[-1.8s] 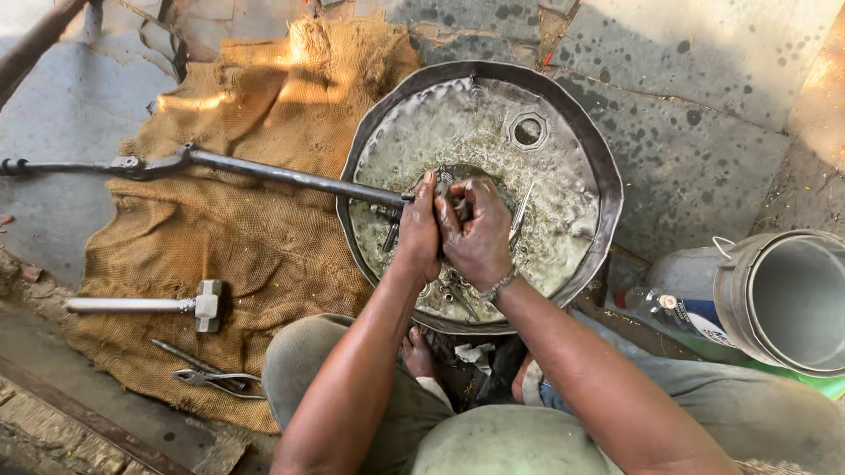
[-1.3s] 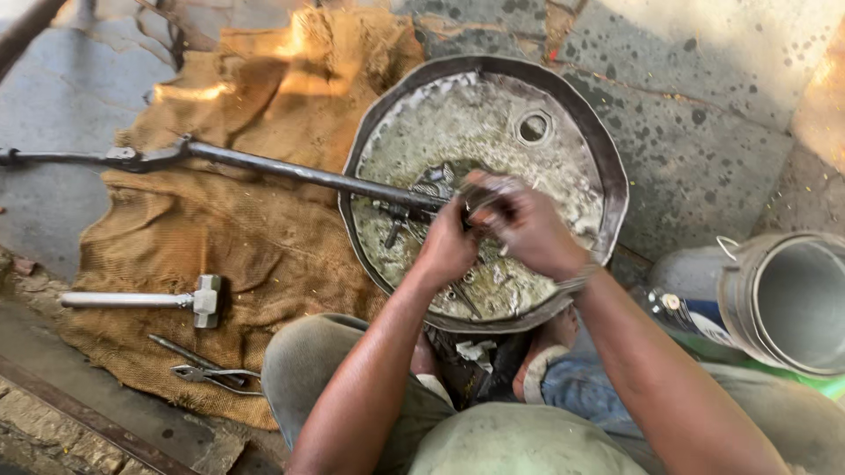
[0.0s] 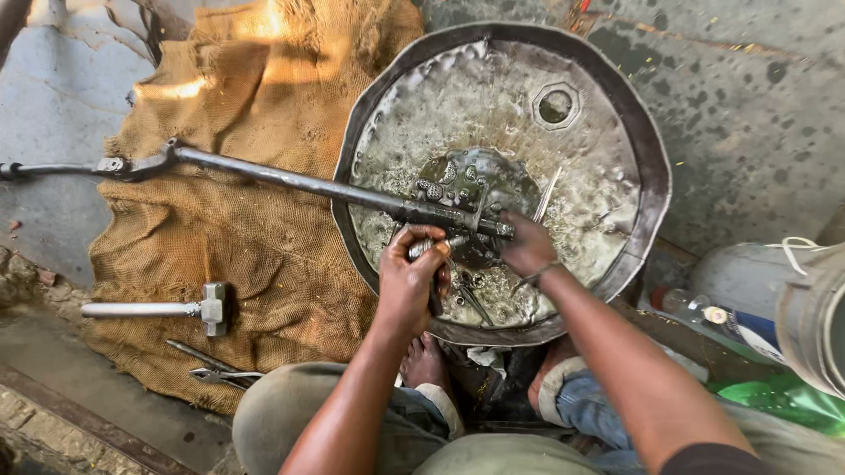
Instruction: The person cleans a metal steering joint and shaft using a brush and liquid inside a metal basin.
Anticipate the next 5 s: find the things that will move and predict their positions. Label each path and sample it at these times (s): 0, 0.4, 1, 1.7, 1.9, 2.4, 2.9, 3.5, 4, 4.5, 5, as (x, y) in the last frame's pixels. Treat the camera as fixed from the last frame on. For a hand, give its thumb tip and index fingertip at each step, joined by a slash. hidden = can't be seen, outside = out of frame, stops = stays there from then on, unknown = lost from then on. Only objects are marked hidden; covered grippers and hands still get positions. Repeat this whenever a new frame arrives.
metal steering joint: (429, 253) (429, 249) (437, 251) (431, 253) (428, 254) (432, 257) (431, 264) (445, 264) (451, 267) (446, 267) (435, 272)
cream toothbrush: (547, 195) (547, 195) (502, 215) (493, 204) (499, 230) (478, 206) (484, 232) (486, 220) (502, 230) (474, 218) (505, 218)
left hand: (443, 248)/(439, 239) (443, 247)/(437, 237) (455, 251)/(445, 231) (442, 241)/(428, 226) (442, 239)/(425, 225) (449, 252)/(434, 237) (446, 250)/(425, 235) (440, 242)/(428, 237) (451, 251)/(447, 241) (442, 251)/(453, 232) (440, 257)/(455, 231)
right hand: (512, 232)/(508, 196) (534, 233)/(512, 214) (508, 273)/(498, 254) (501, 287)/(478, 248) (507, 292)/(482, 248) (505, 288)/(480, 251) (500, 290)/(475, 252) (481, 281)/(477, 261) (478, 299)/(472, 286) (513, 283)/(480, 245) (524, 280)/(493, 243)

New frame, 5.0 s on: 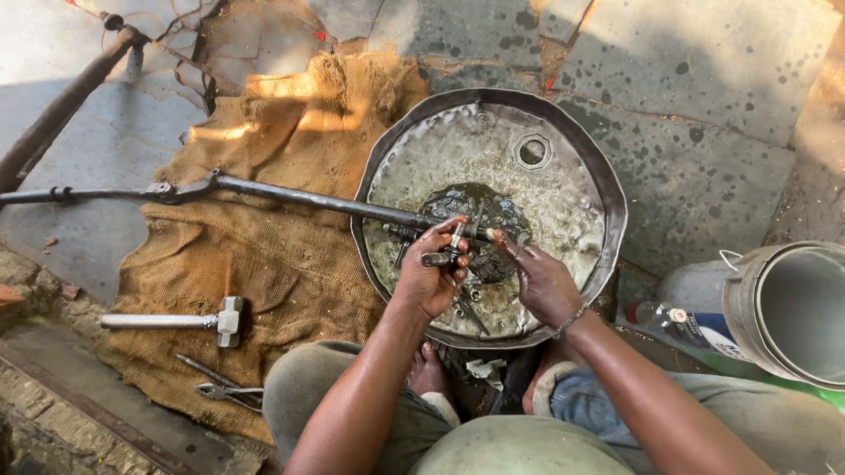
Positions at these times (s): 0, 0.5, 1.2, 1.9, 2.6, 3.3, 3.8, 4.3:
metal steering joint: (445, 253) (445, 256) (461, 270) (453, 264) (449, 266) (469, 287) (471, 287) (475, 280)
cream toothbrush: (502, 241) (482, 231) (505, 245) (502, 246) (525, 236) (485, 255) (505, 256) (495, 255)
left hand: (449, 240)/(462, 221) (452, 245)/(459, 222) (465, 249)/(470, 232) (455, 237)/(470, 222) (458, 254)/(456, 235) (476, 263)/(482, 244) (478, 267)/(487, 247) (481, 269)/(489, 247)
right hand: (518, 269)/(492, 236) (510, 267)/(483, 232) (526, 270)/(496, 231) (517, 269)/(492, 237) (531, 267)/(519, 246) (510, 262)/(501, 254) (518, 260)/(511, 253) (520, 266)/(507, 260)

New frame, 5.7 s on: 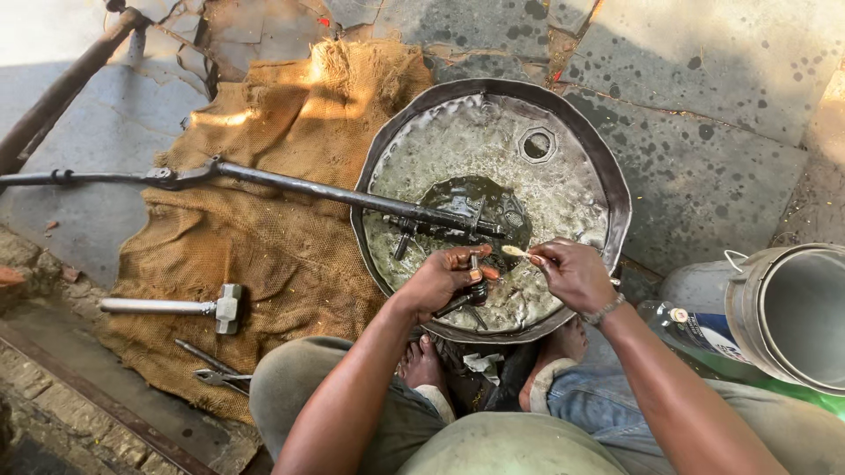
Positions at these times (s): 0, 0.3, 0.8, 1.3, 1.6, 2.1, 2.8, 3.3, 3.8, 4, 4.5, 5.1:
metal steering joint: (471, 288) (473, 289) (467, 282) (474, 286) (473, 284) (471, 286) (461, 271) (473, 275) (472, 260) (474, 261) (475, 256) (504, 279)
cream toothbrush: (519, 253) (504, 255) (507, 247) (485, 264) (491, 256) (490, 259) (497, 253) (488, 251) (509, 239) (496, 238) (498, 251) (563, 227)
left hand: (482, 276)/(492, 252) (483, 276)/(494, 255) (481, 270)/(474, 260) (486, 275)/(488, 262) (484, 273)/(490, 261) (480, 273)/(486, 251) (462, 259)/(460, 256) (476, 263)/(483, 254) (469, 246)/(485, 234) (469, 241)/(486, 230) (449, 210)/(469, 214) (496, 263)/(509, 253)
right hand: (529, 259)/(523, 259) (517, 259)/(510, 256) (523, 256)/(514, 251) (507, 263)/(494, 261) (518, 268)/(505, 260) (513, 265)/(510, 257) (510, 268)/(510, 251) (513, 255)/(504, 253) (527, 250)/(516, 244) (522, 249)/(511, 242) (523, 268)/(507, 247) (541, 259)/(531, 247)

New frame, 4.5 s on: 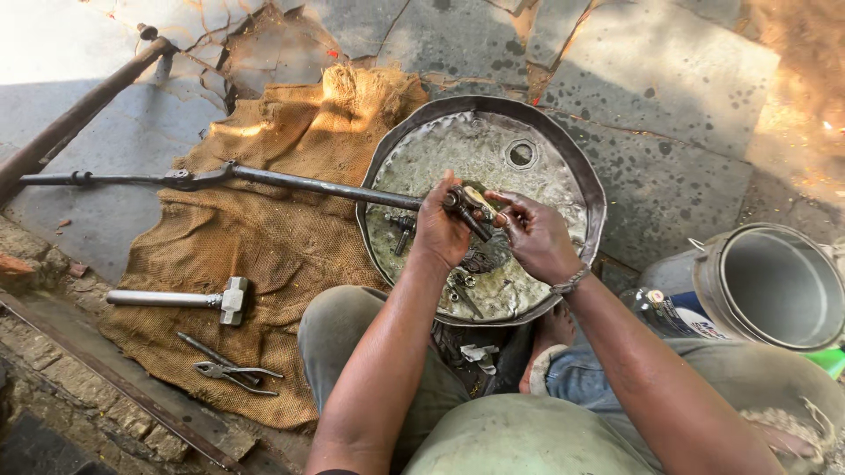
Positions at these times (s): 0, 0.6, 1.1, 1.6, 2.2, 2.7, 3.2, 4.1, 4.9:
metal steering joint: (465, 214) (488, 227) (457, 203) (453, 207) (445, 223) (446, 209) (448, 204) (449, 214) (448, 213)
cream toothbrush: (483, 203) (535, 181) (526, 216) (502, 221) (471, 207) (498, 210) (485, 195) (461, 197) (460, 212)
left hand: (444, 172)/(460, 179) (482, 210)/(493, 205) (442, 189)/(459, 187) (447, 195)/(457, 193) (435, 215)/(443, 198) (437, 205)/(448, 186) (441, 201)/(452, 183) (440, 201)/(449, 186) (425, 186)/(445, 183)
right hand: (504, 218)/(491, 200) (519, 209)/(511, 201) (527, 235)/(524, 218) (507, 249)/(508, 221) (499, 230)/(477, 204) (506, 222)/(490, 197) (496, 223)/(483, 191) (486, 226)/(469, 197) (491, 241)/(461, 210)

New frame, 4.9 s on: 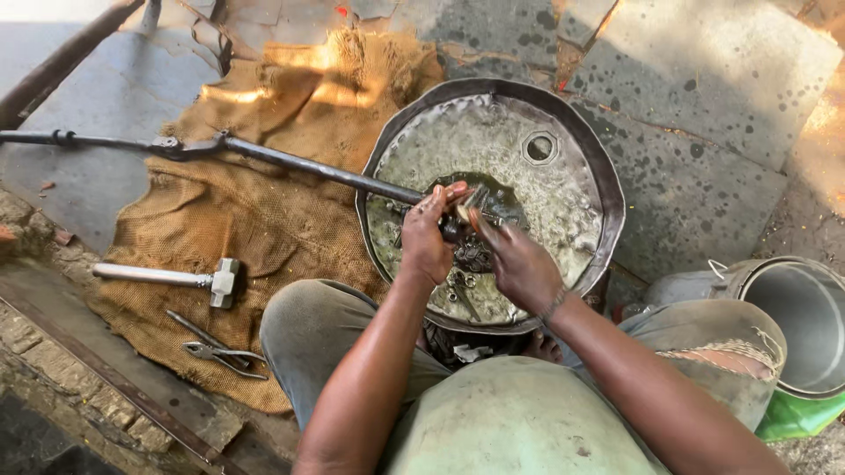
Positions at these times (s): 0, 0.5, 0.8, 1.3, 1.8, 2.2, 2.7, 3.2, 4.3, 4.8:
metal steering joint: (458, 219) (452, 219) (459, 220) (456, 221) (454, 214) (455, 215) (436, 213) (443, 219) (451, 212) (453, 230)
cream toothbrush: (471, 219) (464, 221) (465, 222) (467, 222) (468, 227) (456, 221) (453, 218) (453, 248) (475, 213) (513, 247)
left hand: (436, 188)/(457, 186) (445, 197)/(428, 166) (451, 199)/(432, 166) (457, 199)/(435, 164) (414, 194)/(417, 164) (409, 200)/(400, 162) (381, 185)/(426, 166) (388, 193)/(421, 169) (407, 173)/(441, 192) (443, 213)/(457, 209)
right hand: (502, 253)/(473, 218) (479, 249)/(460, 216) (483, 244)/(470, 236) (486, 250)/(467, 222) (484, 261)/(464, 227) (472, 255)/(450, 220) (474, 236)/(444, 204) (469, 265)/(442, 232) (484, 238)/(472, 208) (514, 261)/(519, 242)

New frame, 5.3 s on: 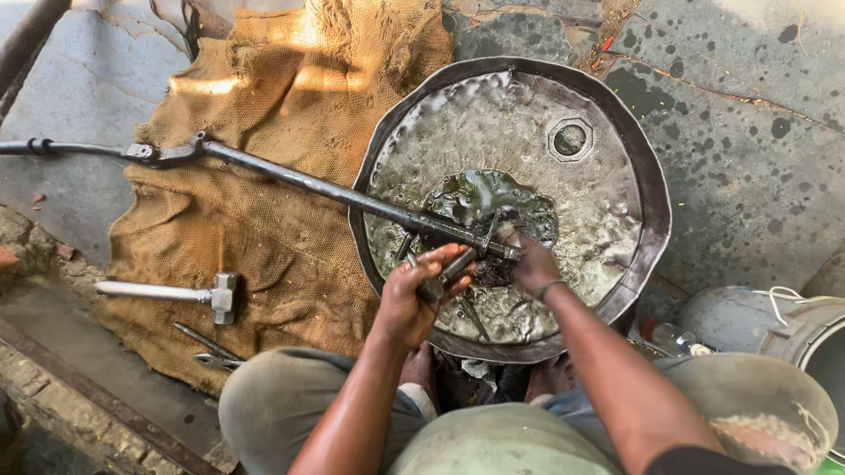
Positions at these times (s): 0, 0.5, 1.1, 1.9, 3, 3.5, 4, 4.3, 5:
metal steering joint: (445, 274) (470, 279) (466, 290) (473, 286) (462, 264) (473, 264) (478, 270) (475, 275) (483, 268)
cream toothbrush: (510, 234) (510, 246) (495, 268) (518, 257) (487, 273) (521, 273) (509, 246) (541, 262) (550, 237)
left hand: (433, 262)/(454, 247) (461, 267)/(477, 244) (460, 273)/(475, 255) (458, 272)/(474, 256) (433, 235)/(460, 236) (470, 272)/(465, 238) (471, 277)/(474, 246) (464, 268)/(464, 239) (500, 288)/(492, 245)
right hand: (525, 261)/(526, 233) (527, 288)/(522, 279) (528, 304)/(513, 280) (537, 300)/(524, 271) (511, 308)/(483, 277) (528, 300)/(517, 266) (532, 281)/(520, 246) (538, 284)/(552, 248) (550, 264)/(529, 257)

